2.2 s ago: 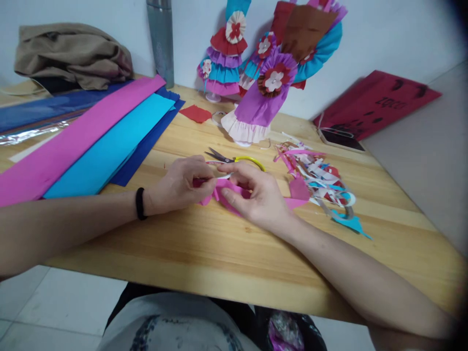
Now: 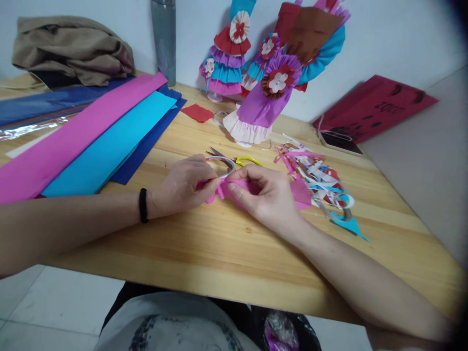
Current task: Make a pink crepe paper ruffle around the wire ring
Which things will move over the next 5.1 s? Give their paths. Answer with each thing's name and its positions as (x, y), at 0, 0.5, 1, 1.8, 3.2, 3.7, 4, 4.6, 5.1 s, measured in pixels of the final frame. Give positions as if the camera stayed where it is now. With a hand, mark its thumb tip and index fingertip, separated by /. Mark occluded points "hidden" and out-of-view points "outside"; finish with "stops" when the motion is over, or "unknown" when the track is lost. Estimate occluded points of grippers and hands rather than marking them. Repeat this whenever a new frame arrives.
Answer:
pink crepe paper ruffle strip: (224, 191) (223, 191) (225, 189) (229, 188) (231, 193) (238, 165) (229, 171) (227, 176) (235, 173)
thin white ring: (221, 168) (220, 167) (222, 167) (223, 166) (223, 169) (226, 157) (227, 150) (225, 149) (232, 147)
left hand: (221, 179)/(211, 192) (222, 180)/(212, 193) (224, 181)/(212, 194) (220, 175)/(206, 191) (226, 182)/(209, 197) (231, 172)/(235, 169) (231, 187)/(221, 195) (231, 194)/(218, 200) (232, 223)/(219, 232)
right hand: (228, 183)/(228, 189) (224, 186)/(227, 189) (225, 181)/(237, 187) (232, 177)/(241, 185) (227, 183)/(228, 185) (245, 160)/(247, 163) (237, 166)/(239, 169) (233, 169)/(237, 169) (238, 164)/(241, 167)

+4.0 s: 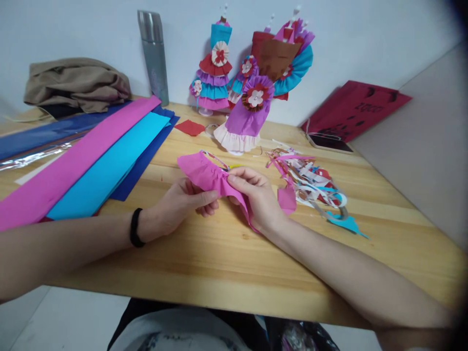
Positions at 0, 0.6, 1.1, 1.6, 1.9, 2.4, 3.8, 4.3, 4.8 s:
pink crepe paper ruffle strip: (219, 181) (218, 186) (226, 183) (219, 203) (220, 206) (220, 196) (217, 200) stops
thin white ring: (216, 163) (214, 162) (220, 159) (215, 177) (213, 184) (207, 175) (211, 179) stops
left hand: (222, 196)/(214, 204) (222, 203)/(211, 209) (224, 231)/(212, 241) (211, 187)/(208, 197) (216, 193)/(203, 205) (212, 188)/(198, 201) (215, 189)/(195, 203) stops
right hand: (225, 177)/(229, 179) (222, 179)/(227, 179) (227, 174)/(231, 177) (217, 190)/(220, 192) (216, 194)/(216, 194) (217, 195)/(212, 177) (217, 192)/(220, 198) (219, 192)/(220, 200) (219, 189)/(228, 195)

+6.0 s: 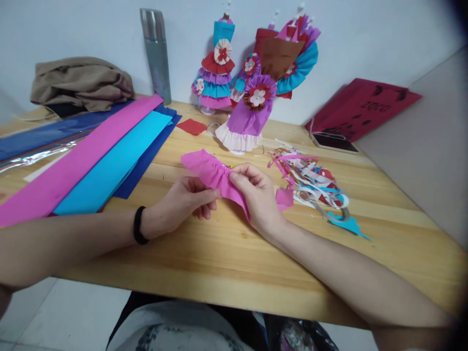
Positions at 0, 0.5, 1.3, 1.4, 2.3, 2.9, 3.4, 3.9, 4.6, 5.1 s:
pink crepe paper ruffle strip: (223, 179) (227, 178) (219, 201) (218, 201) (214, 202) (215, 203) (216, 201) (217, 203) (218, 198) (215, 200)
left hand: (225, 194)/(214, 208) (216, 206)/(207, 220) unknown
right hand: (229, 173)/(231, 177) (231, 172)/(234, 174) (218, 190)/(216, 190) (217, 190)/(216, 185) (219, 191)/(221, 197) (219, 192)/(220, 198) (219, 192)/(221, 196) (218, 193)/(219, 193) (223, 184)/(226, 187) (218, 194)/(220, 198)

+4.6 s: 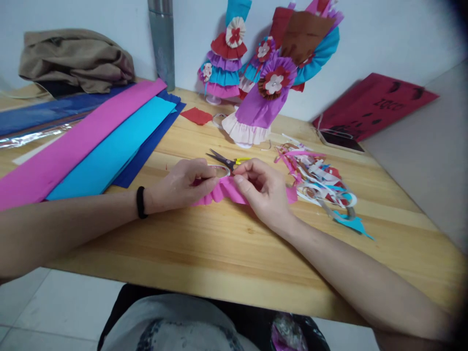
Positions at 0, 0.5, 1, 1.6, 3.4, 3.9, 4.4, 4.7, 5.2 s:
pink crepe paper ruffle strip: (226, 190) (222, 192) (225, 196) (228, 197) (263, 149) (260, 156) (266, 165) (264, 157) (259, 159)
thin white ring: (217, 172) (217, 169) (220, 169) (218, 172) hidden (257, 128) (259, 129) (247, 117) (247, 123)
left hand: (220, 178)/(203, 193) (222, 182)/(205, 194) (222, 187)/(205, 199) (223, 184)/(212, 193) (268, 135)/(238, 156) (258, 150)/(243, 157) (253, 151)/(242, 161) (247, 139)/(222, 147) (248, 147)/(224, 153)
right hand: (232, 176)/(234, 179) (226, 186)/(227, 190) (224, 187)/(231, 192) (219, 186)/(230, 187) (314, 139)/(294, 140) (293, 126)/(270, 121) (288, 133)/(267, 119) (269, 143)/(276, 149) (257, 157)/(267, 160)

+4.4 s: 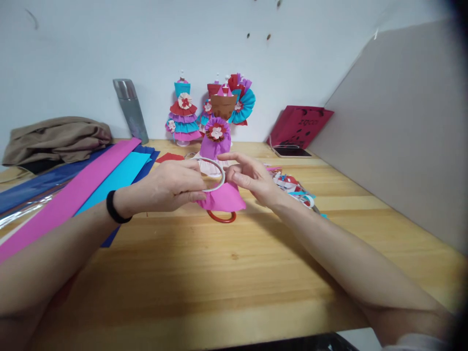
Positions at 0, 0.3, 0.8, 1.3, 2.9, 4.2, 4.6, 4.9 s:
pink crepe paper ruffle strip: (223, 199) (221, 192) (218, 195) (214, 197) (214, 194) (209, 204) (212, 199) (213, 196)
thin white ring: (209, 175) (200, 166) (202, 170) (206, 177) (208, 177) (207, 183) (206, 180) (205, 179)
left hand: (208, 193)/(205, 199) (204, 183)/(190, 191) (206, 189)/(192, 195) (212, 189)/(195, 198) (214, 188)/(196, 198) (217, 189)/(193, 201) (211, 188)/(193, 199) (207, 187)/(195, 196)
right hand: (227, 175)/(218, 163) (219, 183)/(228, 184) (217, 194)/(225, 194) (218, 192)/(223, 196) (216, 190)/(220, 197) (213, 195)/(216, 196) (217, 184)/(219, 190) (215, 190)/(223, 198)

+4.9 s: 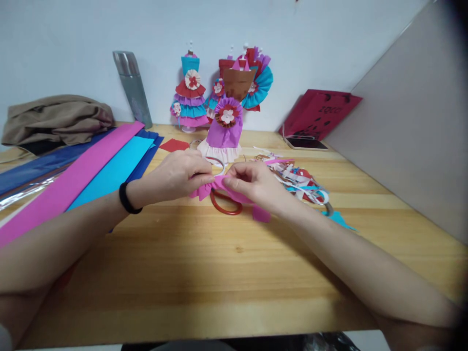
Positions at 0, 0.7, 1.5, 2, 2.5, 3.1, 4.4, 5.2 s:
pink crepe paper ruffle strip: (219, 186) (220, 186) (220, 187) (219, 190) (218, 189) (215, 183) (230, 219) (232, 219)
thin white ring: (211, 167) (215, 167) (216, 168) (216, 174) (218, 172) (215, 162) (220, 169) (219, 175)
left hand: (214, 176)/(200, 185) (219, 177)/(204, 188) (220, 178)/(203, 188) (221, 184)/(202, 192) (221, 182)/(208, 192) (214, 174)/(215, 180) (225, 187)/(208, 192) (221, 190)/(210, 198)
right hand: (222, 180)/(231, 188) (221, 179)/(227, 185) (222, 179)/(233, 183) (224, 181)/(223, 183) (221, 182)/(219, 180) (223, 183)/(219, 183) (226, 189)/(226, 192) (227, 191)/(225, 194)

